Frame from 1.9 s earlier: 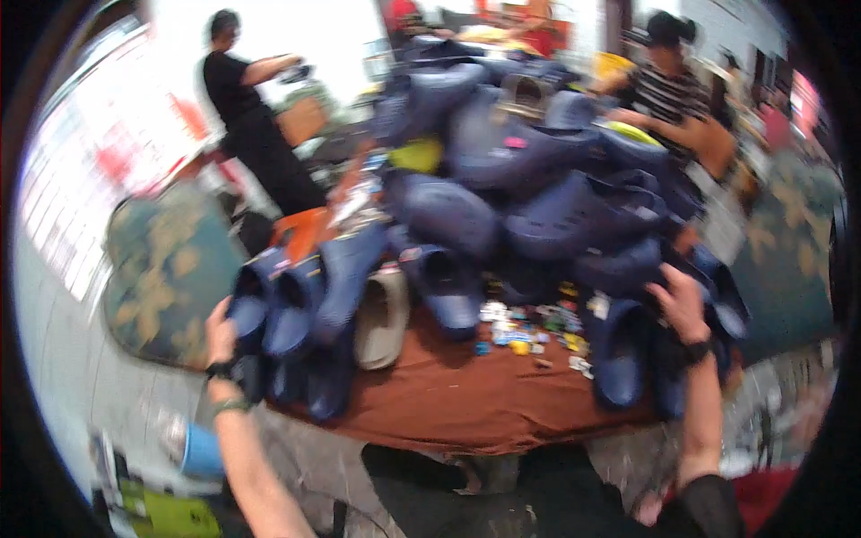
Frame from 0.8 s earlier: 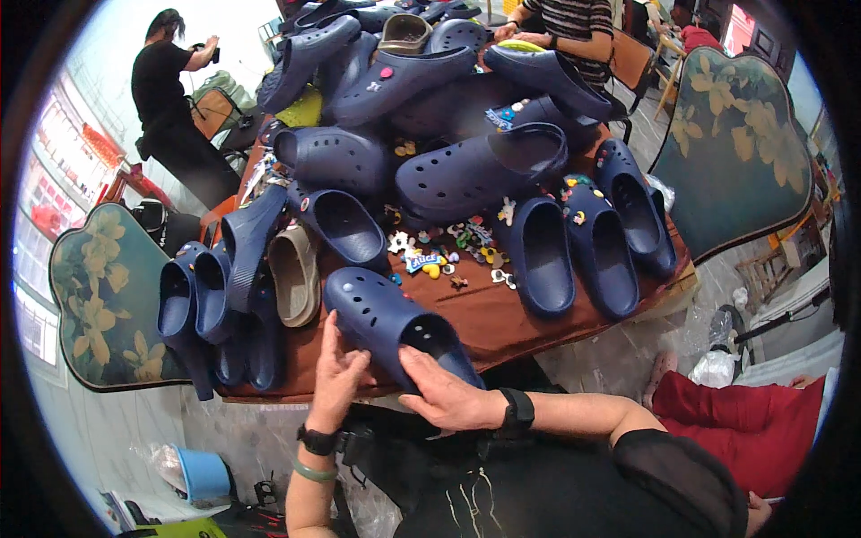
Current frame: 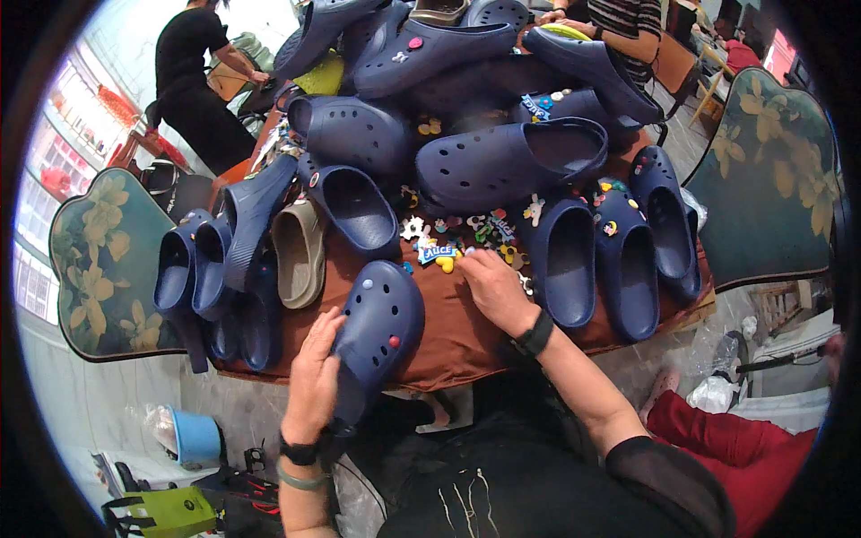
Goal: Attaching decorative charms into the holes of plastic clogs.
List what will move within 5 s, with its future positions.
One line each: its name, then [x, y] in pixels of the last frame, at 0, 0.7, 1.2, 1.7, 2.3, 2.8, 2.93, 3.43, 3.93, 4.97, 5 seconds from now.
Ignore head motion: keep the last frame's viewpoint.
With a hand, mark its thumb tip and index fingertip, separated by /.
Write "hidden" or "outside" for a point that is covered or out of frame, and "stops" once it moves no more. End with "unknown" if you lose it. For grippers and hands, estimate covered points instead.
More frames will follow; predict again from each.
blue Alice banner charm: [439, 252] [440, 261] [327, 309] [326, 323] [330, 321] [340, 316] stops
left hand: [343, 362]/[354, 328] [348, 339]/[344, 318] [355, 339]/[322, 302] [355, 340]/[325, 301] [345, 340]/[321, 304] [346, 338]/[323, 305] [357, 340]/[332, 310] [354, 335]/[334, 308] [357, 334]/[335, 307] [358, 339]/[337, 314] [359, 340]/[337, 315]
right hand: [464, 276]/[458, 264] [464, 255]/[459, 252] [376, 298]/[356, 292] [374, 311]/[355, 311] [381, 314]/[359, 308] [459, 244]/[453, 238] [464, 244]/[454, 236] [401, 355]/[388, 345] [383, 354]/[392, 343] [493, 258]/[489, 249] [492, 258]/[489, 248]

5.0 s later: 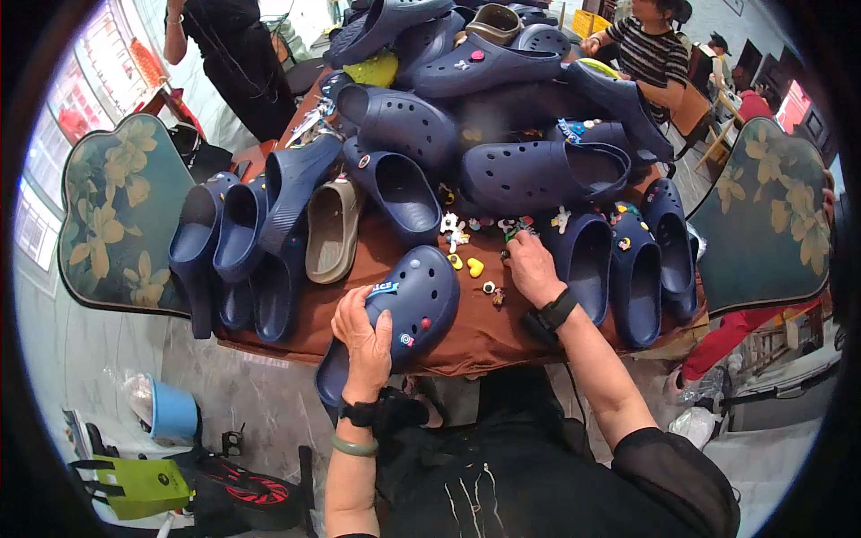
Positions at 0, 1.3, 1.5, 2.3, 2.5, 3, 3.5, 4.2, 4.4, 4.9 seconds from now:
green multicolored charm: [510, 233] [396, 276] [397, 275] [400, 274] [401, 273] hidden hidden [402, 271] stops
yellow heart charm: [475, 268] [475, 268] [475, 268] [475, 268] [475, 268] [475, 268] [475, 268] [474, 265] [470, 262] [431, 288]
right hand: [511, 260]/[510, 250] [415, 296]/[404, 276] [413, 286]/[406, 275] [414, 287]/[406, 279] [410, 279]/[409, 271] [417, 287]/[408, 281] [422, 305]/[405, 279] [474, 272]/[469, 258] [473, 270]/[468, 256] [440, 298]/[437, 284]

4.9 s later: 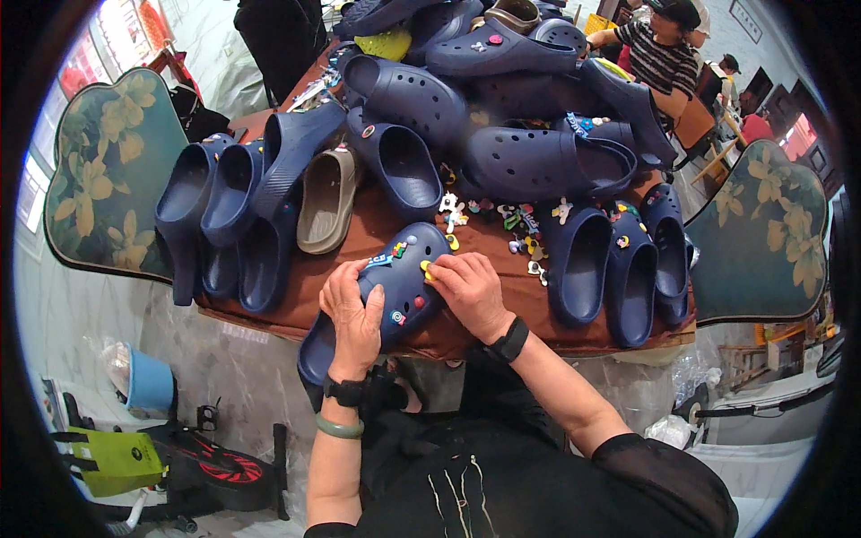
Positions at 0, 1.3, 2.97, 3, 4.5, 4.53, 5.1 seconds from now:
navy blue clog: [389, 292] [391, 291] [391, 295] [392, 294] [317, 266] [298, 247] [207, 154]
yellow heart charm: [426, 270] [238, 104] stops
small brown figure charm: hidden [498, 286] [411, 247] [412, 246] [432, 149] [432, 149] hidden
left hand: [379, 292]/[364, 266] [372, 292]/[356, 265] [380, 296]/[363, 267] [381, 294]/[364, 264] [280, 290]/[270, 291] [251, 275]/[246, 271] [208, 150]/[186, 156]
right hand: [433, 282]/[431, 268] [491, 288]/[492, 279] [464, 280]/[429, 255] [461, 278]/[428, 252] [470, 312]/[465, 296] [469, 312]/[465, 296] [461, 321]/[456, 307]

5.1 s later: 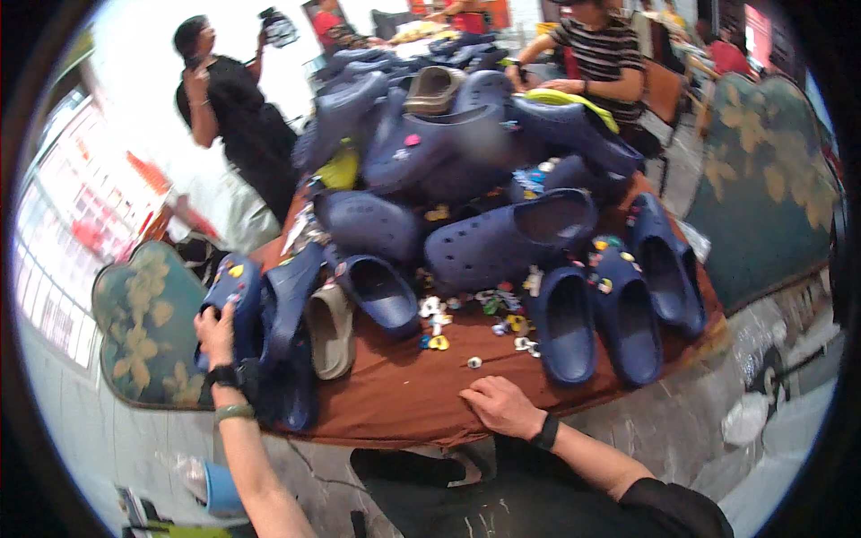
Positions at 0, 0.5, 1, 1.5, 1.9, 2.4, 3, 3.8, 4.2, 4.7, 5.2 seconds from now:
navy blue clog: [229, 307] [233, 318] stops
navy blue clog with heel strap: [509, 239] [509, 239] [514, 238] [427, 261] [441, 374] [424, 389] [403, 385] [406, 416] stops
green charm: hidden hidden hidden hidden hidden hidden [489, 293] [419, 370] [393, 399] [384, 410] [389, 409]
left hand: [227, 306]/[211, 310] [267, 331]/[232, 319] [416, 482]/[417, 452] [481, 414]/[444, 370] [463, 438]/[411, 385] [372, 417]/[377, 393] [411, 413]/[374, 373] [444, 433]/[395, 418] [445, 432]/[399, 419] [445, 430]/[401, 418] [437, 429]/[396, 415]
right hand: [473, 405]/[464, 395] [488, 396]/[479, 385] [534, 261]/[542, 240] [464, 329]/[469, 316] [439, 436]/[449, 421] [518, 387]/[520, 382] [503, 311]/[489, 299] [434, 367]/[432, 358] [417, 393]/[408, 389] [408, 412]/[404, 408] [408, 411]/[404, 407]

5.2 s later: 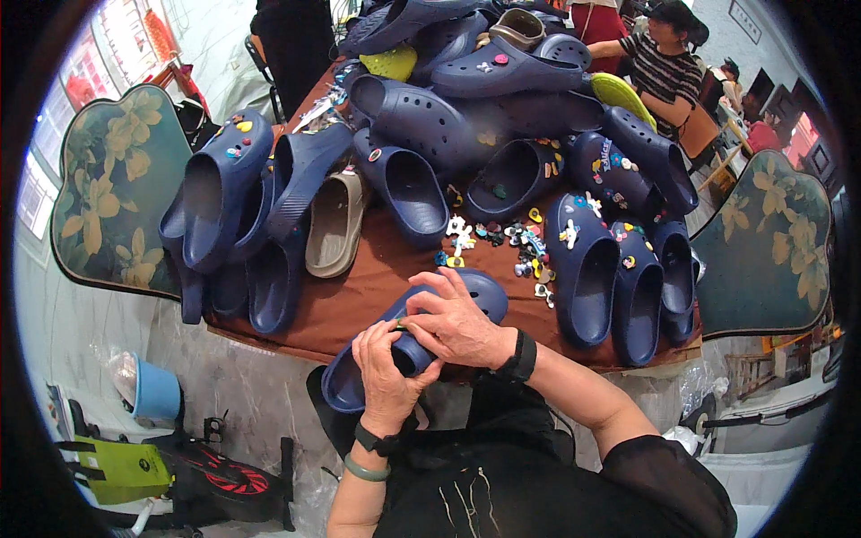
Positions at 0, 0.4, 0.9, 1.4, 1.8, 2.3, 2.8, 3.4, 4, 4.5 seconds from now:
green charm: [401, 324] [403, 315] [406, 304] stops
white rabbit charm: [463, 241] [463, 241] [462, 246] [458, 234] [423, 289] [411, 293] [414, 294] [425, 292] stops
left hand: [435, 360]/[400, 334] [437, 352]/[398, 320] [430, 346]/[399, 310] [432, 350]/[399, 314] [435, 348]/[401, 313] [433, 342]/[402, 308] [428, 338]/[407, 308] [425, 340]/[404, 310] [412, 326]/[403, 306] [415, 330]/[403, 309]
right hand: [413, 332]/[409, 327] [411, 324]/[409, 320] [473, 254]/[463, 242] [473, 248]/[464, 237] [437, 294]/[427, 285] [427, 303]/[422, 293] [428, 301]/[423, 294] [533, 253]/[534, 241] [479, 323]/[475, 316] [456, 355]/[458, 326]

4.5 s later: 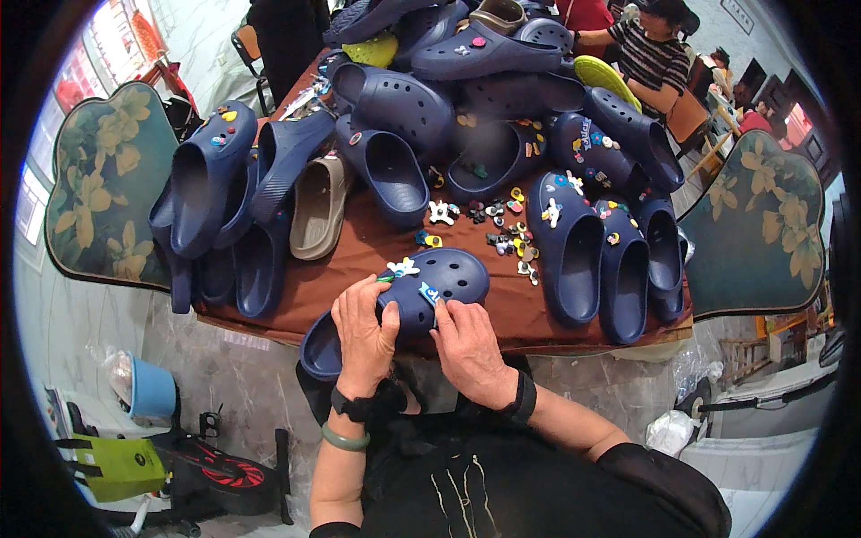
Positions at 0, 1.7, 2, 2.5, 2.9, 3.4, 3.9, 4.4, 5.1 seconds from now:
small dark charm: hidden hidden hidden hidden hidden hidden [500, 246] [458, 274] [502, 242]
small yellow charm: hidden hidden hidden hidden hidden hidden [499, 258] [492, 264] [480, 273]
right hand: [438, 333]/[438, 303] [454, 341]/[439, 308] [441, 346]/[432, 302] [449, 326]/[437, 307] [428, 305]/[434, 300] [530, 256]/[525, 247] [506, 255]/[502, 247] [471, 285]/[464, 276] [513, 256]/[505, 241]

